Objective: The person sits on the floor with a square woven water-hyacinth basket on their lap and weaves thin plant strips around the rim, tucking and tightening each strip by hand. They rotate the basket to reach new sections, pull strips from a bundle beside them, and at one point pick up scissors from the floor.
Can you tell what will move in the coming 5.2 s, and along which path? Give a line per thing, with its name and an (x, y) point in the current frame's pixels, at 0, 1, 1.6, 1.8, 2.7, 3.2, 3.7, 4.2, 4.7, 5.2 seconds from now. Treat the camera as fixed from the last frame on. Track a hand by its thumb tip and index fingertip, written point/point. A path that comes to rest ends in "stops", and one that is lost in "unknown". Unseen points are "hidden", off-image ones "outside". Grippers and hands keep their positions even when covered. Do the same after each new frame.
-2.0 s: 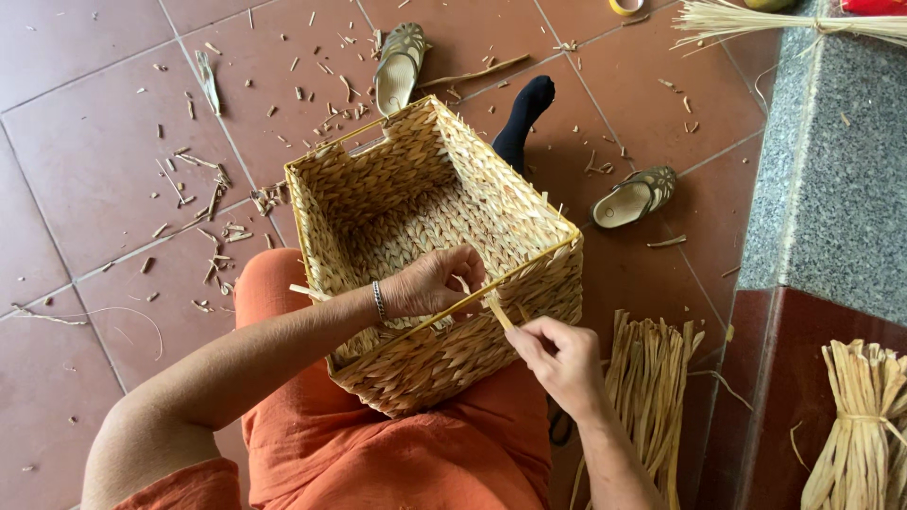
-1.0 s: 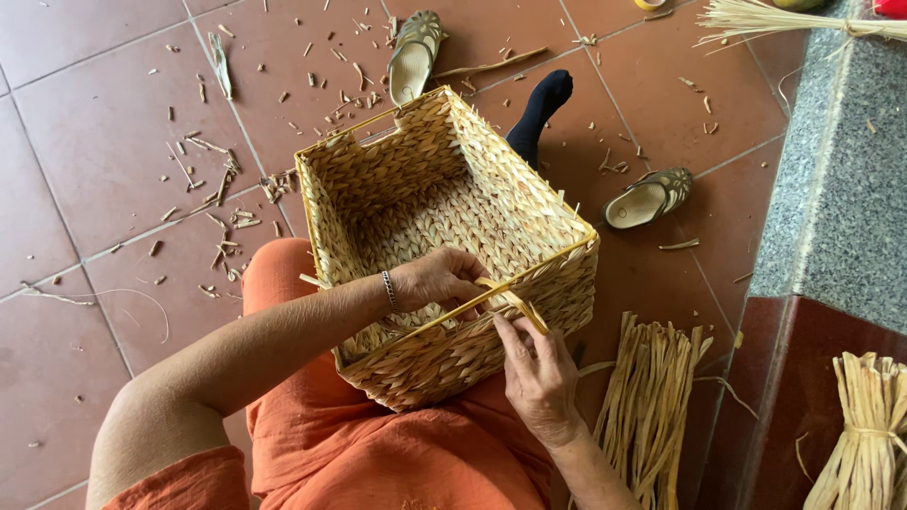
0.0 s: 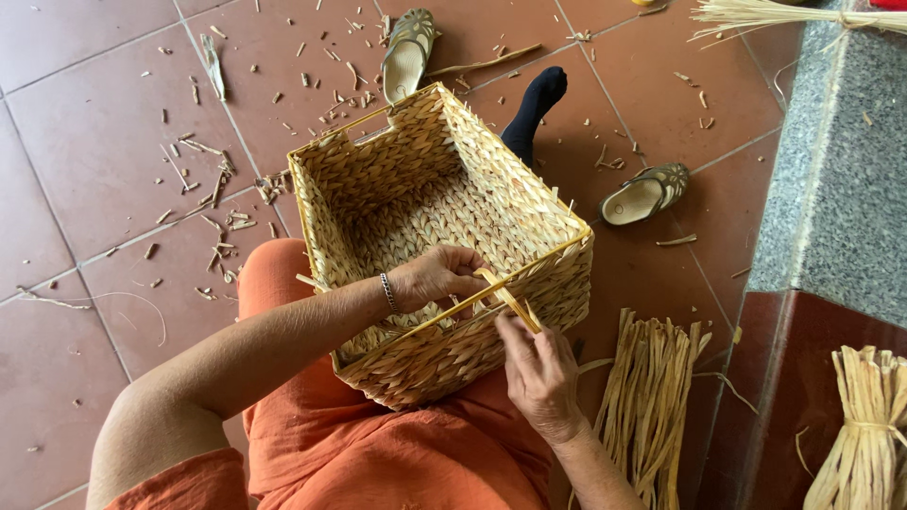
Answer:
square woven basket: (438, 244) (439, 242) (437, 244) (435, 244) (431, 244) (434, 242) (446, 258) stops
thin dried plant strip: (507, 297) (507, 300) (503, 297) (509, 327) (491, 322) (497, 343) (517, 342) (522, 313) (459, 238) (480, 260)
left hand: (486, 286)/(489, 282) (501, 300)/(505, 303) (495, 297)/(494, 282) (491, 299)/(498, 296) (475, 330)/(476, 312) (481, 331)/(484, 315) (500, 296)/(501, 279) (483, 270)/(493, 289) (460, 229)/(438, 174) (467, 241)/(460, 239)
right hand: (510, 338)/(499, 315) (519, 334)/(506, 306) (504, 319)/(512, 320) (532, 353)/(532, 361) (496, 342)/(499, 355) (497, 370)/(504, 385) (534, 338)/(519, 339) (517, 312)/(522, 296) (516, 328)/(502, 312) (514, 328)/(503, 312)

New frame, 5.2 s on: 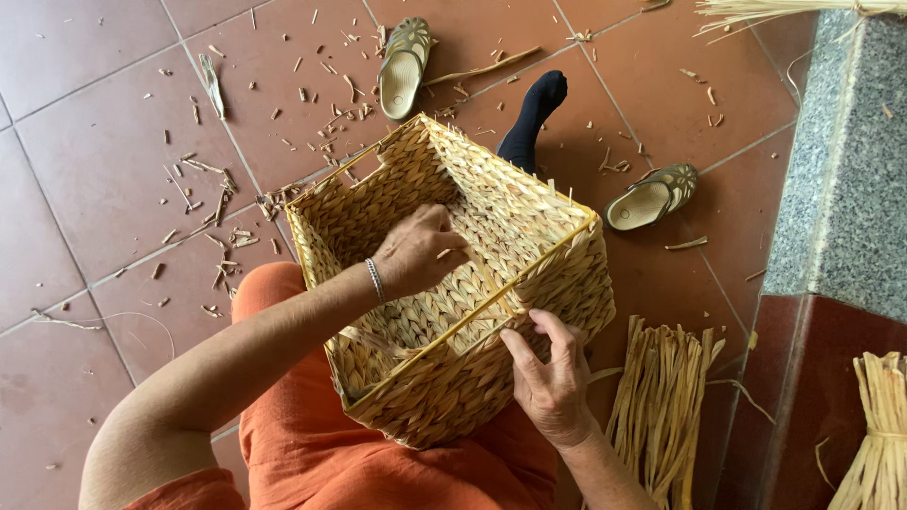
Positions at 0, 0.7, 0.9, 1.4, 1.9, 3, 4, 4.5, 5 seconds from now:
thin dried plant strip: (482, 272) (482, 293) (480, 294) (491, 297) (489, 295) (548, 386) (522, 402) (475, 333) (474, 272)
left hand: (468, 254)/(461, 252) (490, 312)/(497, 301) (488, 314)/(497, 308) (499, 320)/(499, 331) (497, 321)/(504, 321) (494, 318)/(503, 312) (502, 346)/(504, 331) (502, 329)/(507, 322) (481, 267)/(482, 270)
right hand: (518, 343)/(505, 328) (520, 349)/(507, 331) (520, 350)/(506, 333) (519, 353)/(509, 334) (522, 354)/(509, 337) (604, 444)/(604, 456) (521, 391)/(521, 411) (525, 358)/(509, 346) (528, 338)/(527, 330)

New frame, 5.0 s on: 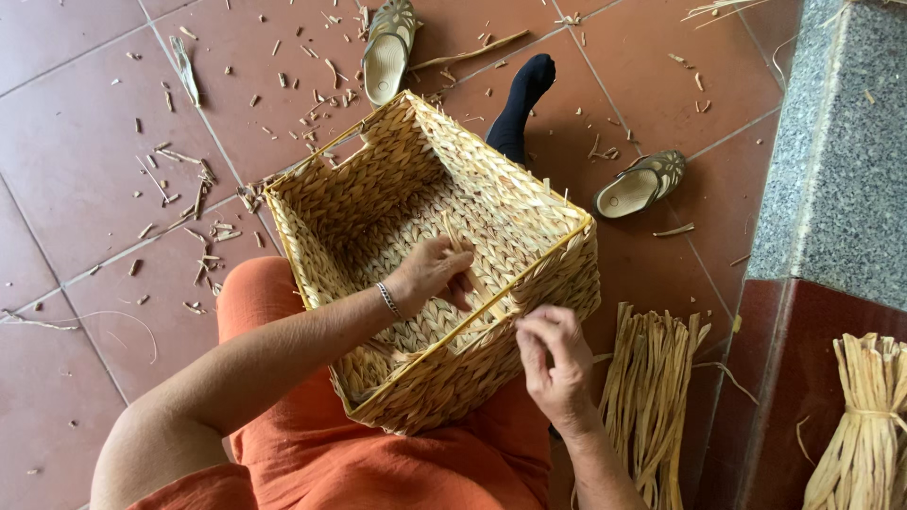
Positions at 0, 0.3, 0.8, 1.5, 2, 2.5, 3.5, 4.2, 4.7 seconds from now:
thin dried plant strip: (465, 262) (474, 274) (484, 288) (477, 296) (477, 295) (486, 296) (485, 300) (510, 388) (499, 400)
left hand: (472, 257)/(473, 260) (475, 257)/(476, 236) (476, 275)/(477, 288) (481, 310)/(490, 301) (482, 311)/(492, 306) (490, 318)/(491, 313) (486, 316)/(494, 303) (477, 308)/(492, 322) (462, 342)/(490, 328)
right hand: (520, 328)/(520, 320) (519, 346)/(504, 332) (516, 348)/(500, 330) (516, 352)/(500, 331) (516, 353)/(500, 330) (519, 349)/(501, 328) (502, 337)/(512, 342) (544, 443)/(544, 447) (497, 378)/(500, 399)

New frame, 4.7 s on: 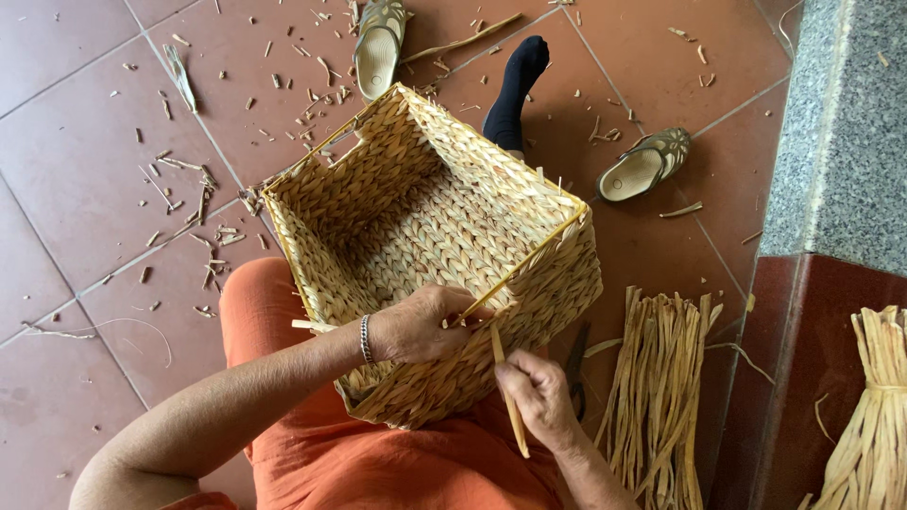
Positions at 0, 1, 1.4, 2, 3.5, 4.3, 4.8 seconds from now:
thin dried plant strip: (509, 390) (473, 335) (459, 289) (470, 302) (479, 312) (509, 377) (514, 376)
left hand: (468, 334)/(496, 318) (456, 324)/(486, 296) (457, 280)/(453, 254) (460, 299)/(456, 300) (477, 320)/(491, 304) (470, 339)/(486, 323) (469, 350)/(487, 332)
right hand: (506, 368)/(510, 389) (487, 325)/(484, 300) (514, 340)/(512, 322) (509, 343)/(492, 329) (490, 346)/(505, 330) (542, 414)/(556, 425) (514, 363)/(514, 378)

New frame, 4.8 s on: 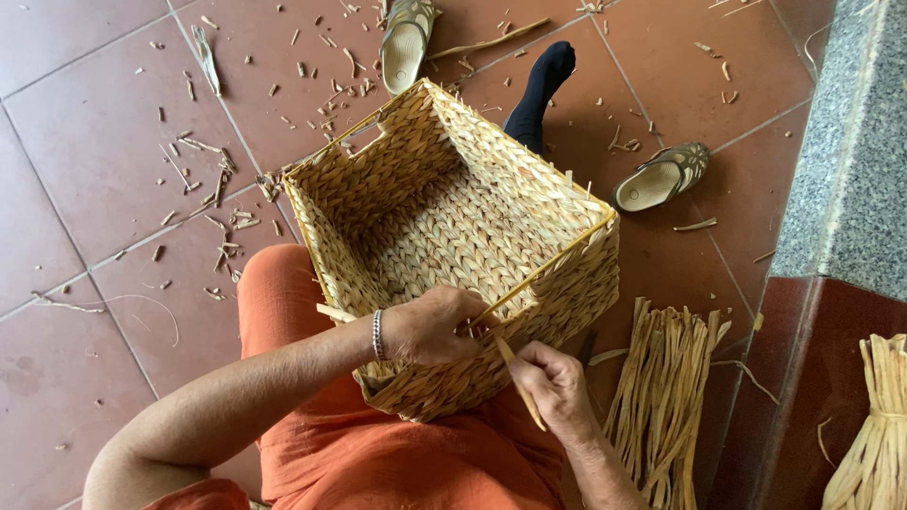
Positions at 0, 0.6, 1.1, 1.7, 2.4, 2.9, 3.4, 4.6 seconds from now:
thin dried plant strip: (519, 378) (491, 321) (469, 313) (486, 313) (495, 318) (496, 319) (513, 363) (503, 380)
left hand: (476, 349)/(495, 332) (462, 330)/(493, 293) (478, 295)/(486, 293) (464, 313)/(453, 308) (492, 321)/(502, 310) (492, 326)/(502, 318) (483, 316)/(499, 313) (484, 347)/(484, 341)
right hand: (519, 365)/(518, 381) (507, 347)/(495, 331) (512, 341)/(513, 324) (517, 353)/(502, 338) (519, 362)/(500, 343) (500, 345)/(512, 335) (539, 387)/(543, 397) (491, 361)/(499, 356)

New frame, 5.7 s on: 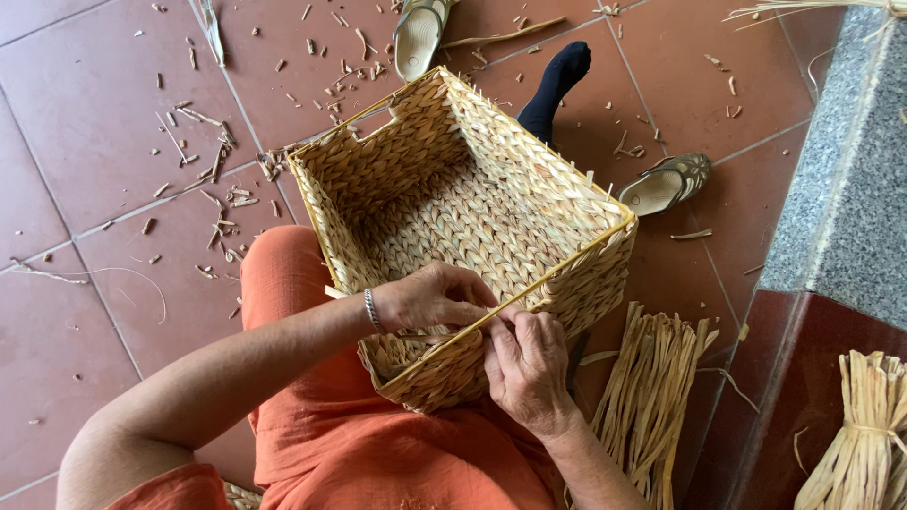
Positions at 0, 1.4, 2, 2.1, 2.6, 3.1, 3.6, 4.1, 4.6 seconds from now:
thin dried plant strip: (489, 323) (481, 318) (480, 325) (481, 323) (483, 324) (488, 363) (478, 337) hidden hidden
left hand: (481, 314)/(490, 305) (475, 320)/(489, 312) (477, 333)/(478, 323) (481, 333)/(481, 323) (477, 329)/(484, 313) (475, 365)/(492, 337) (465, 354)/(469, 347) (475, 321)/(479, 331) (484, 318)/(491, 312)
right hand: (493, 339)/(495, 313) (499, 364)/(486, 343) (503, 362)/(489, 346) (501, 362)/(489, 347) (490, 350)/(497, 354) (508, 386)/(515, 390) (501, 371)/(497, 366) (496, 349)/(492, 332) (510, 356)/(503, 343)

